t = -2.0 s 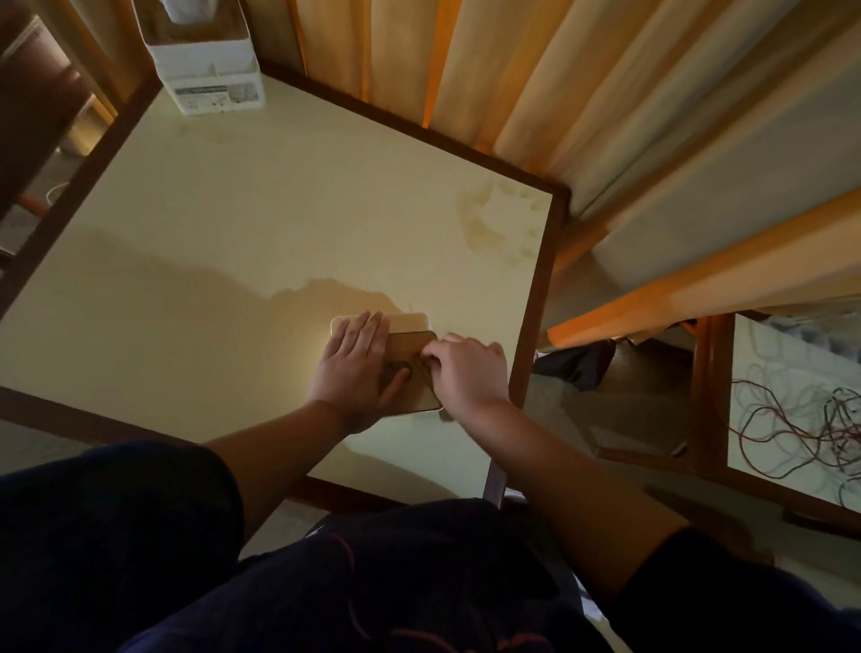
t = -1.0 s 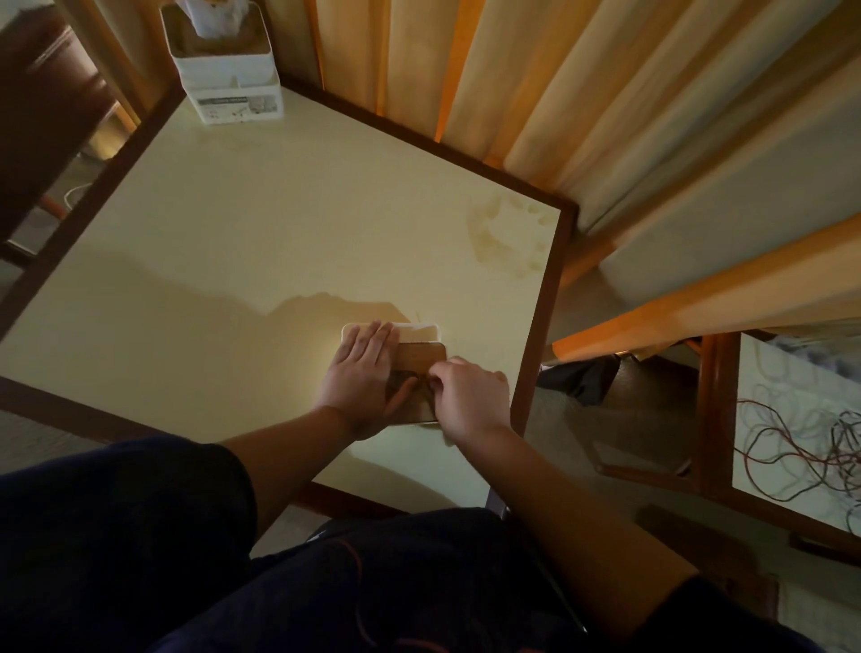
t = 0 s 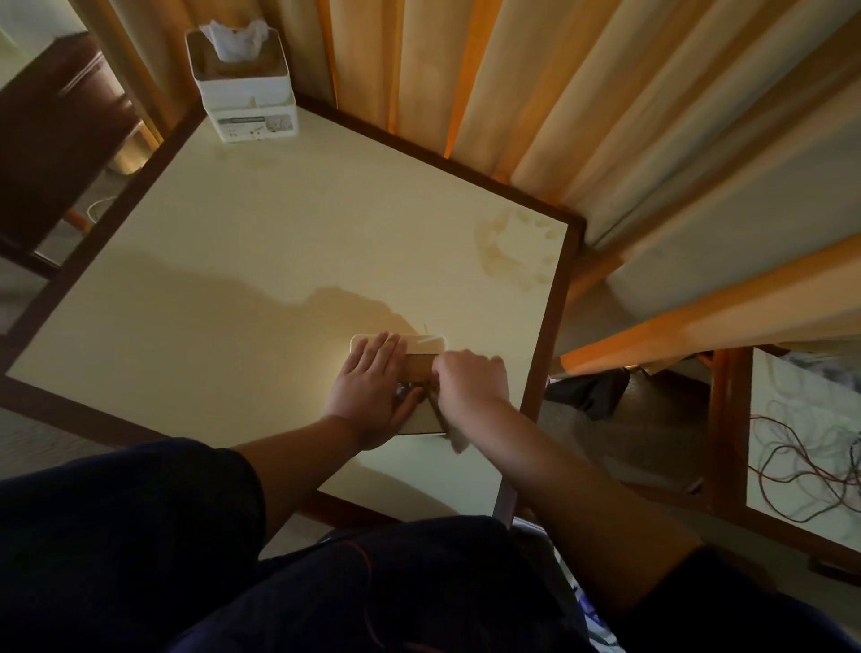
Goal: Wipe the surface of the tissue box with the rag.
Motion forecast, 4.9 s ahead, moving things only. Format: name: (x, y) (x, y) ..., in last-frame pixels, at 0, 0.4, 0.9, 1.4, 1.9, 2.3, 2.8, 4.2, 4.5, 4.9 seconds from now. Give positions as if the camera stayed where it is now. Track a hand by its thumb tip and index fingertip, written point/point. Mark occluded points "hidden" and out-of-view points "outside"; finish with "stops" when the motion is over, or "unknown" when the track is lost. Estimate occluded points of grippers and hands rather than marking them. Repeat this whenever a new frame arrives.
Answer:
white tissue box with wooden lid: (401, 389) (402, 388) (407, 391) (409, 397) (419, 398) (417, 393) stops
brown rag: (443, 408) (441, 374) (442, 440) (444, 443) (450, 433) (445, 437) (436, 384) (427, 383) (434, 440) (439, 404)
left hand: (418, 385)/(398, 344) (420, 384)/(398, 342) (421, 388)/(400, 346) (410, 449)/(412, 344) (387, 427)/(458, 338) (423, 383)/(399, 338) (413, 375)/(399, 342) stops
right hand: (455, 374)/(441, 375) (443, 366)/(435, 361) (443, 422)/(433, 418) (455, 444)/(448, 425) (455, 421)/(451, 406) (454, 429)/(449, 427) (444, 353)/(430, 351) (440, 375)/(428, 369) (438, 435)/(434, 434) (448, 371)/(433, 376)

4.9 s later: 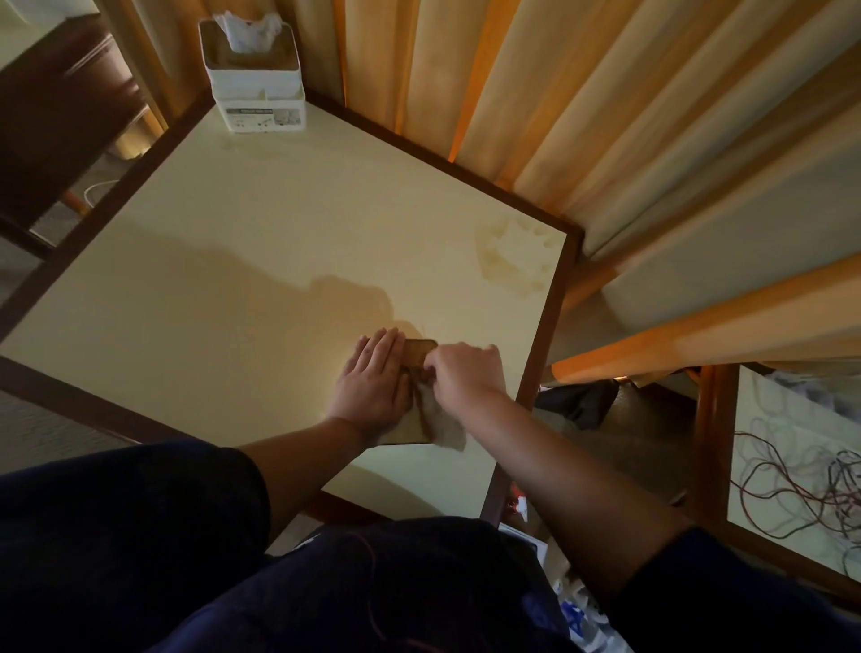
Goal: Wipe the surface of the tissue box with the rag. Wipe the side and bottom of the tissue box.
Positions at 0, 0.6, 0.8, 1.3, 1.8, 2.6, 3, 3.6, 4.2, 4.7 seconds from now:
white tissue box with wooden lid: (408, 390) (407, 390) (407, 392) (406, 390) (406, 392) (407, 390) (407, 392) (398, 387) (361, 382) (367, 379)
brown rag: (433, 403) (432, 437) (429, 442) (438, 393) (425, 401) (429, 369) (440, 421) (439, 435) (479, 451) (425, 404)
left hand: (404, 374)/(396, 339) (403, 371)/(395, 338) (403, 371)/(395, 336) (403, 372)/(397, 339) (403, 371)/(394, 338) (404, 374)/(399, 341) (404, 374)/(397, 341) (397, 368)/(392, 329) (362, 365)/(359, 324) (381, 376)/(366, 327)
right hand: (444, 370)/(429, 375) (432, 420)/(427, 416) (439, 432)/(432, 441) (446, 347)/(429, 355) (434, 400)/(426, 395) (446, 337)/(430, 343) (432, 439)/(427, 431) (433, 445)/(425, 433) (488, 452)/(485, 429) (424, 407)/(426, 383)

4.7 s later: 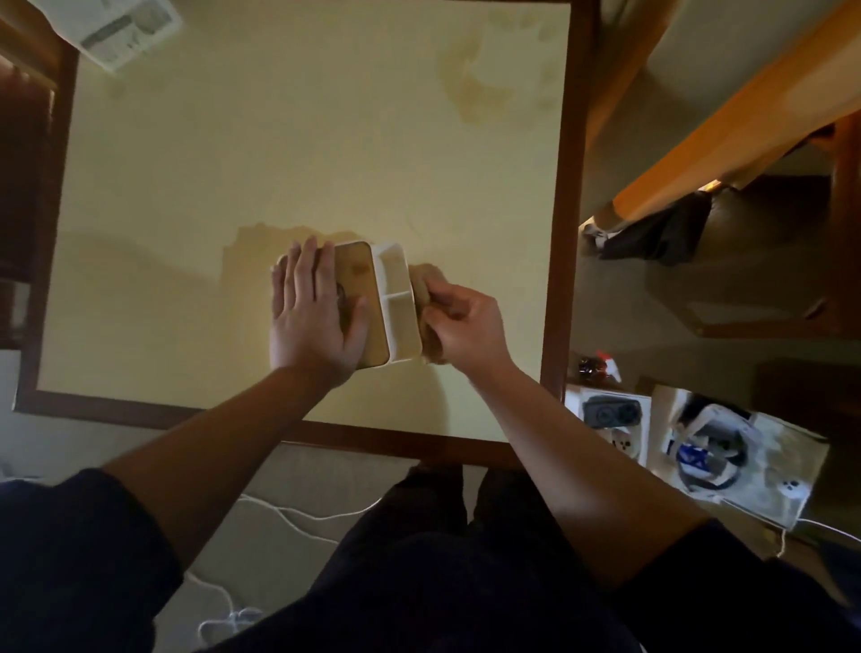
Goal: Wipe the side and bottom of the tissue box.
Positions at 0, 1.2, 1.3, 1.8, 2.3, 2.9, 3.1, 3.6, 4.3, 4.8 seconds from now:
brown rag: (429, 310) (421, 307) (418, 290) (409, 289) (395, 241) (415, 341) (403, 266) (414, 328) (404, 269) (407, 281)
left hand: (360, 296)/(323, 246) (382, 302)/(320, 239) (387, 305)/(321, 238) stops
right hand: (428, 314)/(423, 285) (420, 314)/(417, 274) (417, 290)/(418, 253) (412, 294)/(408, 259) (407, 249)/(403, 215) (423, 334)/(417, 296) (411, 276)/(411, 237) (416, 329)/(420, 285) (407, 280)/(409, 239) (413, 291)/(412, 255)

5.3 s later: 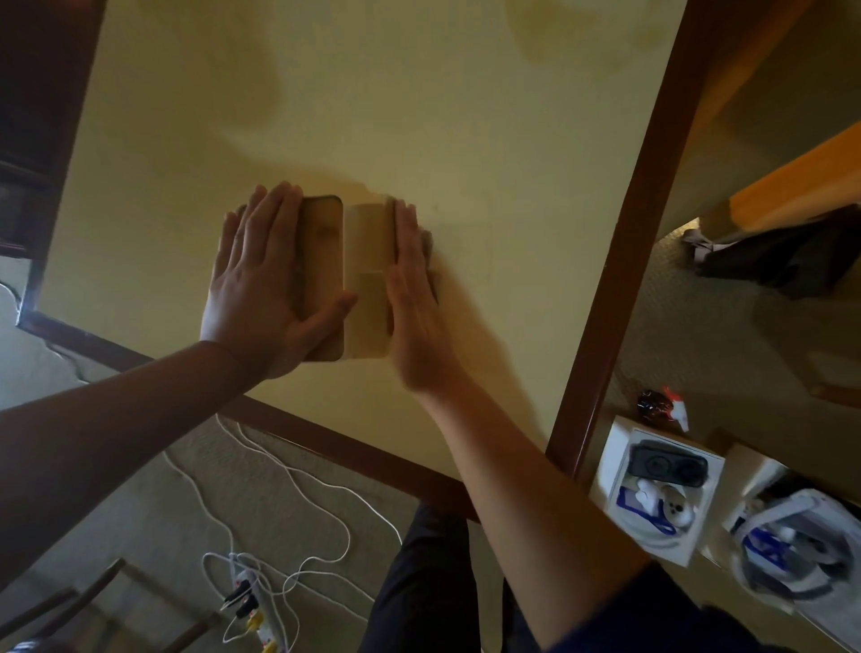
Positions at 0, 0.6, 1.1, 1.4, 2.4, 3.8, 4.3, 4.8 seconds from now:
white tissue box with wooden lid: (311, 277) (314, 277) (308, 279) (324, 284) stops
brown rag: (391, 253) (392, 224) (394, 229) (410, 296) (414, 331) (385, 254) (389, 253) (419, 349)
left hand: (356, 285)/(291, 186) (354, 287)/(291, 187) (354, 230)/(226, 222) (381, 298)/(304, 189) (379, 311)/(325, 189) stops
right hand: (397, 263)/(405, 214) (401, 229)/(411, 188) (400, 239)/(404, 197) (417, 296)/(411, 239) (418, 315)/(402, 264) (390, 272)/(379, 212) (384, 251)/(368, 203) (424, 343)/(415, 286)

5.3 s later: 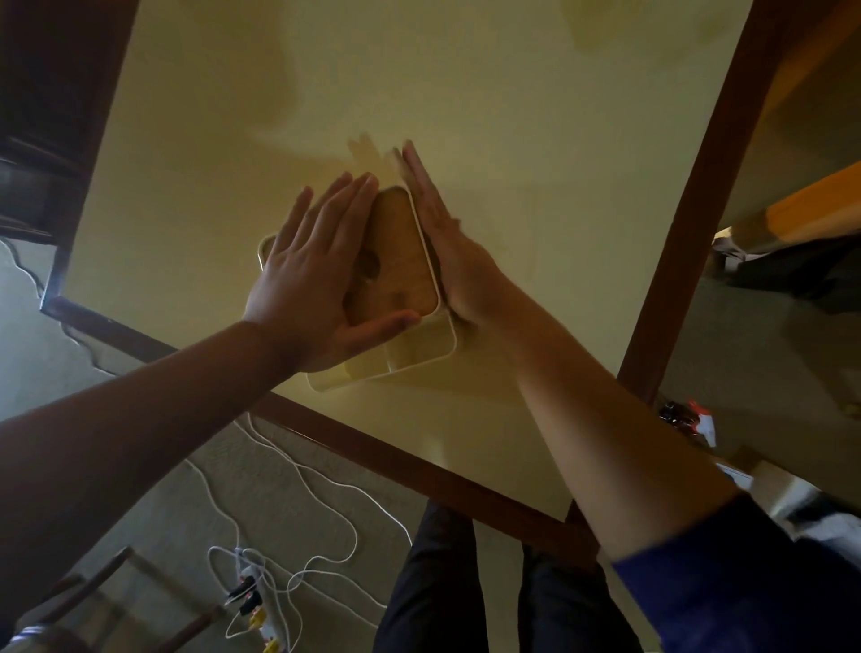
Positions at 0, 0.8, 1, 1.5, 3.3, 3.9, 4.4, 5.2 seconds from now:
white tissue box with wooden lid: (361, 280) (353, 272) (354, 271) (348, 289) (347, 309) stops
brown rag: (417, 209) (428, 228) (428, 233) (447, 323) (425, 330) (392, 238) (431, 333) (438, 378)
left hand: (422, 309)/(366, 179) (422, 267)/(361, 148) (384, 209)/(254, 218) (425, 290)/(314, 182) (419, 343)/(352, 199) (412, 327)/(352, 198) stops
right hand: (416, 199)/(407, 157) (422, 216)/(431, 167) (429, 228)/(432, 177) (453, 304)/(444, 247) (432, 316)/(423, 260) (401, 236)/(385, 190) (432, 313)/(419, 255) (445, 364)/(431, 300)

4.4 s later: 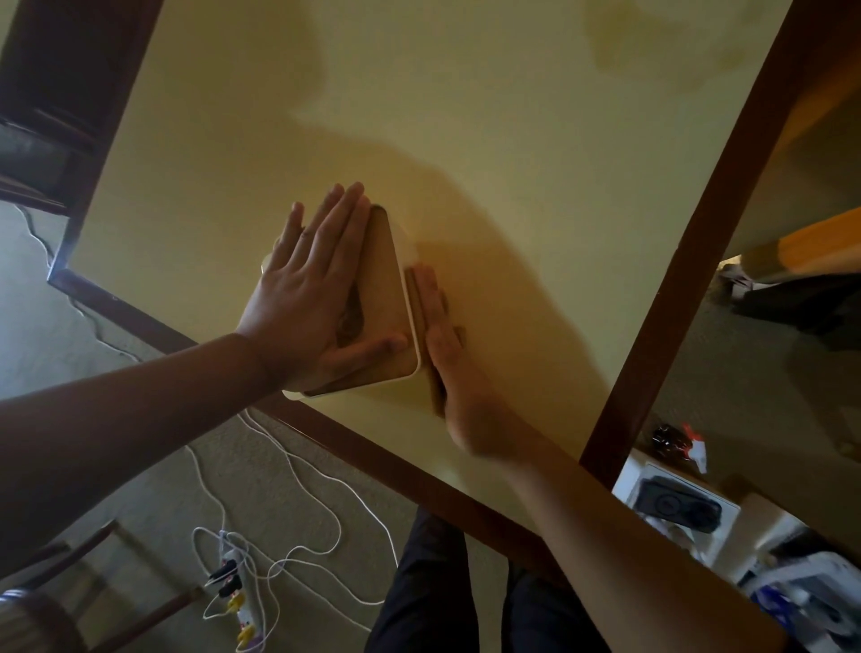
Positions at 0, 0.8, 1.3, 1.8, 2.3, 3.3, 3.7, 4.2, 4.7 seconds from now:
white tissue box with wooden lid: (346, 306) (344, 305) (343, 306) (335, 311) (334, 313) (338, 319) (337, 323) stops
brown rag: (426, 339) (430, 384) (399, 238) (403, 246) (406, 268) (405, 289) (412, 301) (425, 346) (397, 253)
left hand: (407, 330)/(358, 196) (408, 332)/(358, 196) (409, 333)/(359, 197) (397, 349)/(368, 209) (371, 257)/(264, 248) (392, 351)/(351, 236) stops
right hand: (430, 320)/(421, 261) (438, 371)/(430, 307) (398, 225)/(394, 182) (404, 232)/(405, 182) (410, 250)/(402, 198) (418, 290)/(403, 237) (411, 290)/(401, 237) (424, 329)/(418, 275) (392, 226)/(372, 185)

